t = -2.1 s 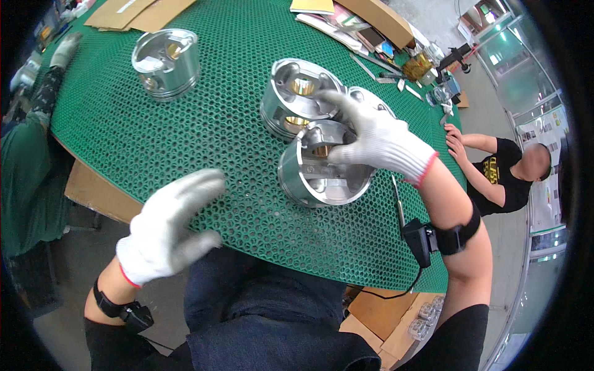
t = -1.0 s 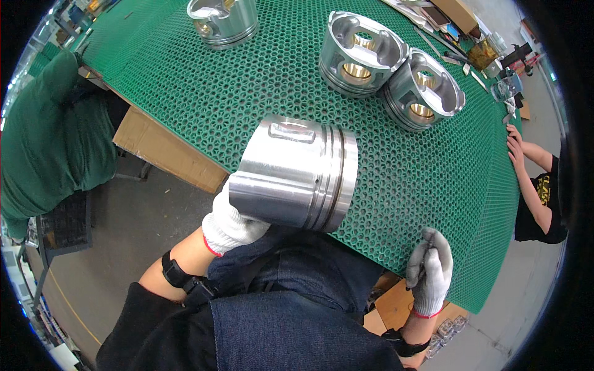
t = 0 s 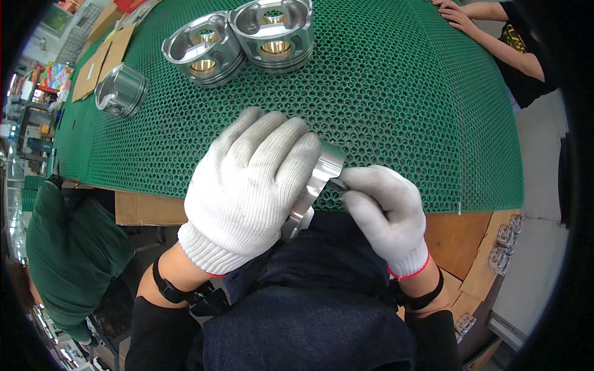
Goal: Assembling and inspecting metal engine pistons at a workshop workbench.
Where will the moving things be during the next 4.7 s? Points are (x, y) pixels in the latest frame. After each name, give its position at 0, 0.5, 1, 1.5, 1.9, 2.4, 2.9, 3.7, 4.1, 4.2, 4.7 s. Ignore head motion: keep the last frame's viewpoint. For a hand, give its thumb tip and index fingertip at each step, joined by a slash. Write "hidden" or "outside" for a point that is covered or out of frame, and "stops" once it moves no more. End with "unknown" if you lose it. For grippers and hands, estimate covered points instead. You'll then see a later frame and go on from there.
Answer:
silver metal piston: (295, 181) (306, 158) (251, 127) (271, 150) (319, 178) (322, 159) (229, 149) (106, 147) (96, 138) stops
silver metal piston: (204, 49) (204, 49) (204, 49) (204, 49) (204, 49) (204, 49) (204, 49) (204, 49) (201, 44) (190, 62) (220, 138)
thin metal hand tool: (338, 185) (330, 183) (344, 190) (357, 197) (366, 202) (324, 212) (460, 230) hidden hidden hidden hidden
left hand: (295, 185)/(311, 139) (310, 116)/(325, 94) (222, 112)/(213, 77) (225, 168)/(205, 126) (317, 184)/(340, 139) (339, 129)/(341, 107) (193, 193)/(179, 141) (117, 160)/(102, 138) (230, 68)/(212, 31) (207, 81)/(192, 55) (236, 178)/(214, 147)
right hand: (346, 196)/(336, 178) (350, 193)/(336, 174) (376, 227)/(363, 215) (373, 234)/(359, 243) (378, 197)/(364, 202) (339, 214)/(352, 210) (476, 365)/(526, 315) (396, 170)/(399, 154) (397, 168)/(400, 156) (396, 169)/(399, 157) (404, 166)/(405, 155)

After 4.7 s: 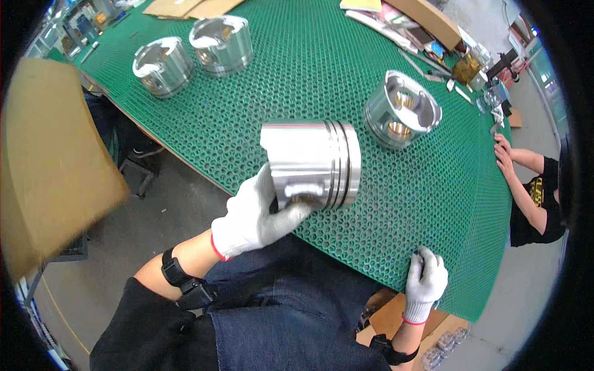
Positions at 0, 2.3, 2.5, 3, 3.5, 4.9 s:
silver metal piston: (311, 165) (352, 180) (354, 197) (393, 237) (410, 247) (315, 32)
thin metal hand tool: hidden (385, 288) (388, 284) (394, 272) (401, 259) hidden
left hand: (308, 210)/(303, 171) (343, 158)/(337, 125) (319, 248)/(306, 139) (381, 222)/(413, 195) (404, 226)/(424, 207) (369, 63)/(376, 34)
right hand: (415, 256)/(421, 249) (384, 296)/(384, 294) (369, 301)/(361, 296) (412, 282)/(390, 284) (403, 263)/(400, 260) (415, 253)/(421, 255)

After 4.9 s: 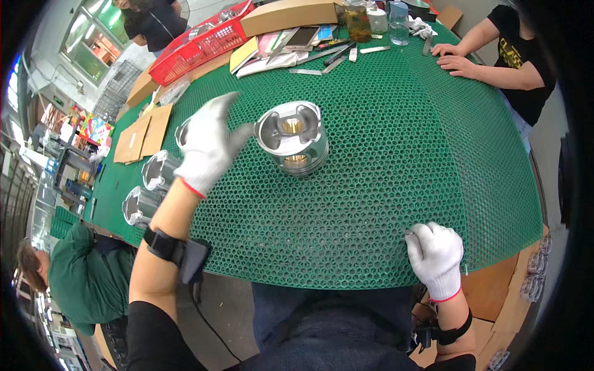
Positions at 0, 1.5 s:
silver metal piston: (292, 138) (280, 252)
left hand: (248, 124)/(236, 98) (265, 241)/(243, 218)
right hand: (408, 238)/(415, 236) (422, 232)/(424, 226)

